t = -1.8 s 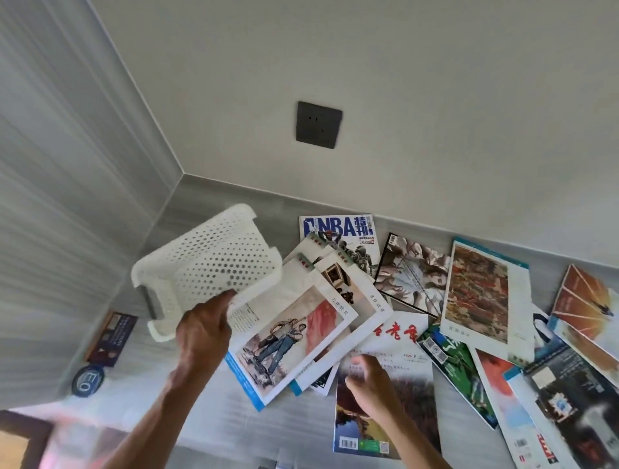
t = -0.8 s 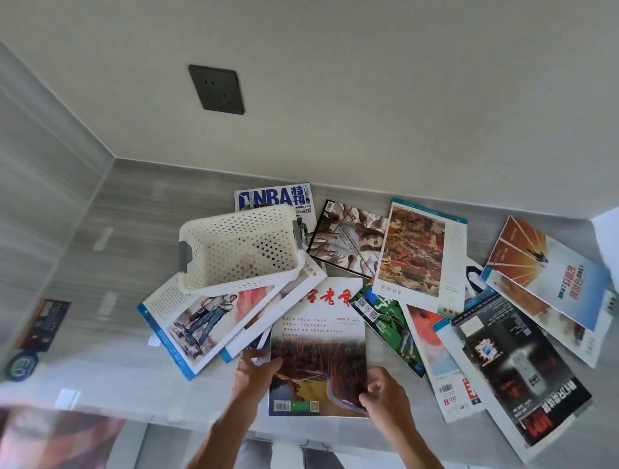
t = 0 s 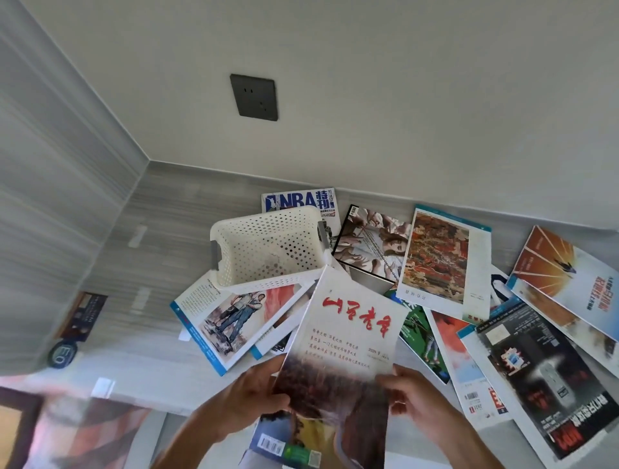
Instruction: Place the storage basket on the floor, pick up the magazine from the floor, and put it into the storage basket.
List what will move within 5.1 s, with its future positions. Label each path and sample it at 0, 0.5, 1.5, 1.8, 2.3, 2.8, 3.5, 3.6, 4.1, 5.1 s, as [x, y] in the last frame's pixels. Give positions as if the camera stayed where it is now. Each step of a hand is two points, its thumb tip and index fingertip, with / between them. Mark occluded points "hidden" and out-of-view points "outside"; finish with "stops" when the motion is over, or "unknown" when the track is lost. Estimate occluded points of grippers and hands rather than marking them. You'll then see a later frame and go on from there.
magazine with red calligraphy and autumn forest cover: [334, 372] [264, 195] [281, 247] stops
magazine with red calligraphy and pink lake cover: [446, 261] [446, 261] [446, 261] [448, 261] [396, 330] [398, 334] [405, 307] [390, 316] [295, 216] [277, 246]
magazine with red title box and orange-blue cover: [467, 367] [467, 367] [467, 367] [467, 367] [467, 367] [467, 367] [467, 367] [467, 367] [467, 367] [470, 386]
left hand: [293, 403]/[305, 363] [220, 239]/[225, 234] [258, 284]/[265, 277] [323, 305]/[332, 297] [363, 361]/[369, 337] [366, 368]/[367, 350] [354, 321]/[355, 303] [336, 327]/[341, 312] [238, 239]/[243, 228] [304, 307]/[304, 300]
right hand: [375, 392]/[371, 382] [306, 198]/[300, 195] [339, 287]/[332, 261] [417, 298]/[435, 269] [399, 378]/[410, 351] [428, 349]/[427, 344] [474, 306]/[458, 292] [433, 330]/[427, 313] [344, 220]/[343, 197] [433, 393]/[461, 367]

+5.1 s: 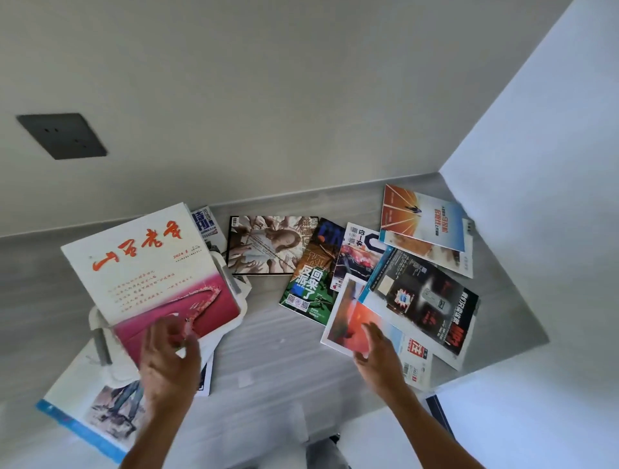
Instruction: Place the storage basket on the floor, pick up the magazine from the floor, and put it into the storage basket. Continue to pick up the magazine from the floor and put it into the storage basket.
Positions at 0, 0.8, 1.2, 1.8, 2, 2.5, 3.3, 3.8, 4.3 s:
magazine with red calligraphy and pink lake cover: [155, 285] [136, 224] stops
magazine with red title box and orange-blue cover: [375, 334] [346, 361] [319, 345] [186, 296] [133, 259] [158, 294] [176, 288] stops
magazine with woman on cover and black back: [426, 300] [426, 300] [426, 300] [426, 300] [426, 300] [426, 300] [422, 300] [416, 304] [372, 292]
left hand: [197, 335]/[191, 328] [303, 413]/[311, 402] [311, 357]/[298, 332] [156, 350]/[144, 328] [87, 321]/[87, 302] [120, 329]/[120, 332] [372, 323]/[363, 296] [381, 321]/[377, 306] [317, 281]/[350, 280]
right hand: [349, 354]/[363, 322] [348, 333]/[340, 300] [332, 315]/[324, 319] [233, 293]/[236, 290] [187, 265]/[189, 263] [205, 288]/[212, 277] [437, 293]/[441, 282] [439, 285]/[443, 283] [428, 271]/[431, 269]

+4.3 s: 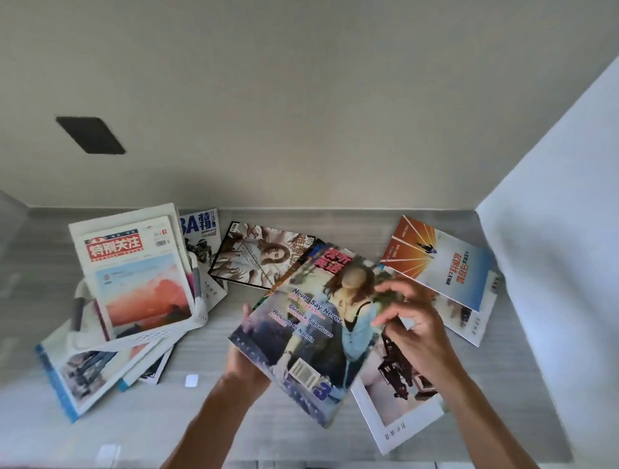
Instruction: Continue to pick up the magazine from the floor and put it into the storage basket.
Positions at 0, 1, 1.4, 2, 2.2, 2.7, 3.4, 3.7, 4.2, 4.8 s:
magazine with woman on cover and black back: [309, 331] [128, 280] [136, 280] [134, 278] [134, 278] [134, 278] [134, 278] [134, 278] [134, 278] hidden
magazine with red calligraphy and green pond cover: [397, 387] [397, 387] [397, 387] [378, 360] [376, 362] [349, 360] [240, 292] [209, 344] [101, 262] [130, 274]
left hand: [254, 304]/[294, 311] [64, 304]/[67, 303] [86, 307]/[89, 301] [297, 353]/[302, 338] [303, 359]/[309, 348] [281, 370]/[288, 364] [220, 349]/[226, 317] [177, 347]/[183, 337] [39, 285]/[43, 277] [62, 287]/[72, 285]
right hand: [379, 324]/[375, 324] [156, 267]/[150, 264] [174, 281]/[176, 267] [410, 376]/[430, 362] [408, 374]/[429, 360] [376, 358]/[372, 337] [308, 286]/[297, 281] [273, 343]/[263, 338] [171, 268]/[168, 257] [173, 265]/[160, 253]

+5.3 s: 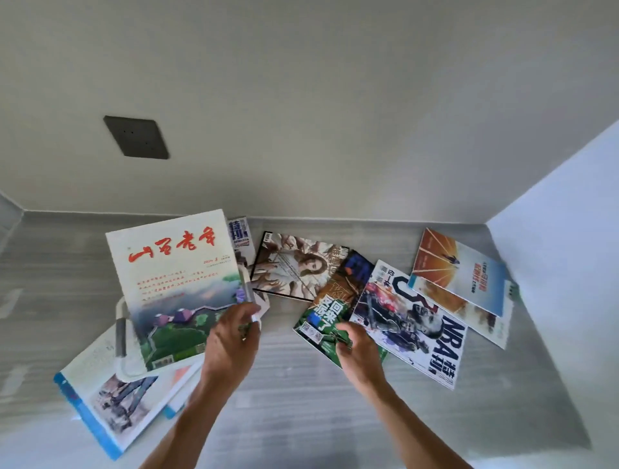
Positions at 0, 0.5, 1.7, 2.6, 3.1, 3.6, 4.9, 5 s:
magazine with red calligraphy and green pond cover: [180, 290] [181, 276] [181, 276] [181, 276] [181, 276] hidden hidden hidden
white NBA magazine with large red 3: [411, 321] [402, 321] [367, 392] [228, 318] [190, 292] [186, 291] [249, 299] [254, 292]
left hand: [258, 326]/[265, 313] [339, 353]/[349, 342] [348, 382]/[354, 375] [137, 358]/[144, 351] [123, 317]/[125, 306] [132, 336]/[122, 323] [201, 299]/[200, 274] [202, 295]/[199, 273]
right hand: [345, 345]/[343, 325] [411, 363]/[413, 340] [406, 403]/[409, 377] [267, 314]/[271, 317] [234, 281]/[230, 275] [229, 330]/[230, 326] [271, 279]/[278, 251] [279, 274]/[283, 249]

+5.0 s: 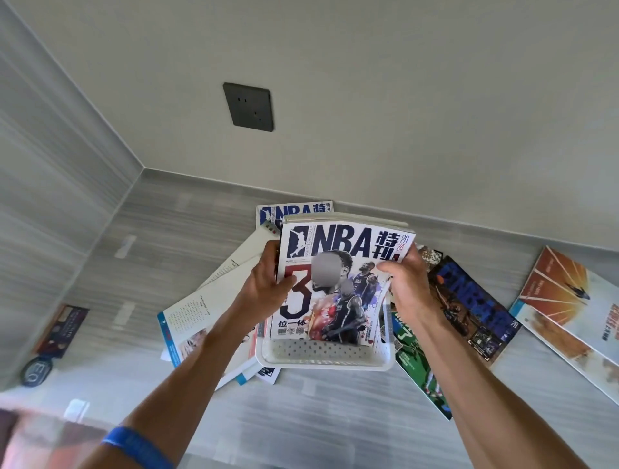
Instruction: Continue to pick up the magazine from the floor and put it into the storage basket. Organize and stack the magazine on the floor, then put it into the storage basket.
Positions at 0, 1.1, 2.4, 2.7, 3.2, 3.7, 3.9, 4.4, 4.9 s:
white perforated plastic basket: [325, 343] [326, 329] [337, 326] stops
white NBA magazine with large red 3: [337, 283] [375, 285] stops
NBA magazine with green court cover: [453, 327] [456, 331] [457, 318] [417, 333] [533, 378] [513, 423] [506, 421] [497, 415] [497, 408]
folded blue poster with crowd photo: hidden [448, 410] [601, 451] [601, 451] [601, 451] outside outside outside outside
left hand: [292, 278]/[292, 254] [272, 358]/[275, 321] [384, 335]/[380, 321] [387, 349]/[375, 319] [496, 395]/[497, 372] [488, 415]/[484, 377] [490, 429]/[504, 380] outside/[530, 432] [459, 423]/[478, 445]
right hand: [371, 272]/[378, 245] [463, 367]/[471, 388] [502, 374]/[494, 363] [467, 380]/[466, 370] [553, 453]/[551, 440] outside outside outside outside

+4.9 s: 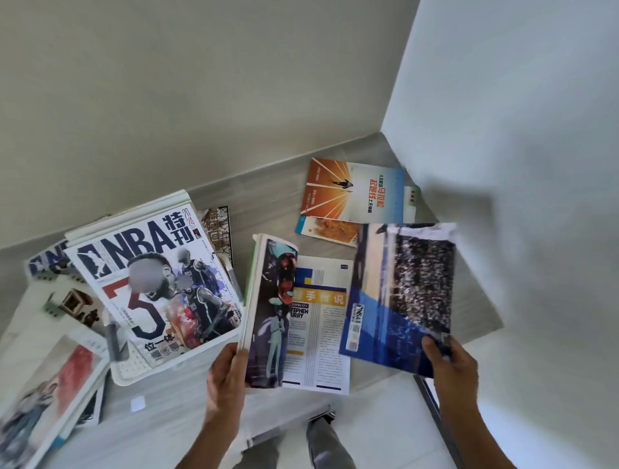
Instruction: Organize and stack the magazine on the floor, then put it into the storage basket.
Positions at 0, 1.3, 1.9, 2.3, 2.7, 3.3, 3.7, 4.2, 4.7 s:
NBA magazine with green court cover: [290, 317] [321, 323] [240, 304] [128, 269] [164, 285] [157, 286] stops
magazine with orange and blue sunburst back: [353, 191] [353, 191] [353, 191] [353, 191] [353, 191] [353, 191] [353, 192] [348, 236] [346, 236]
left hand: [245, 352]/[251, 363] [291, 342]/[288, 352] [171, 347]/[170, 322] [55, 310]/[49, 281] [91, 320]/[96, 298] [179, 290]/[183, 277] [301, 272]/[301, 250] [299, 285]/[302, 268] [287, 303]/[290, 286]
right hand: [422, 340]/[422, 340] [350, 339]/[359, 326] [291, 300]/[284, 301] [186, 267]/[177, 270] [212, 272]/[204, 274] [273, 333]/[259, 318] [354, 238]/[359, 215] [359, 301]/[356, 269] [363, 281]/[355, 247]

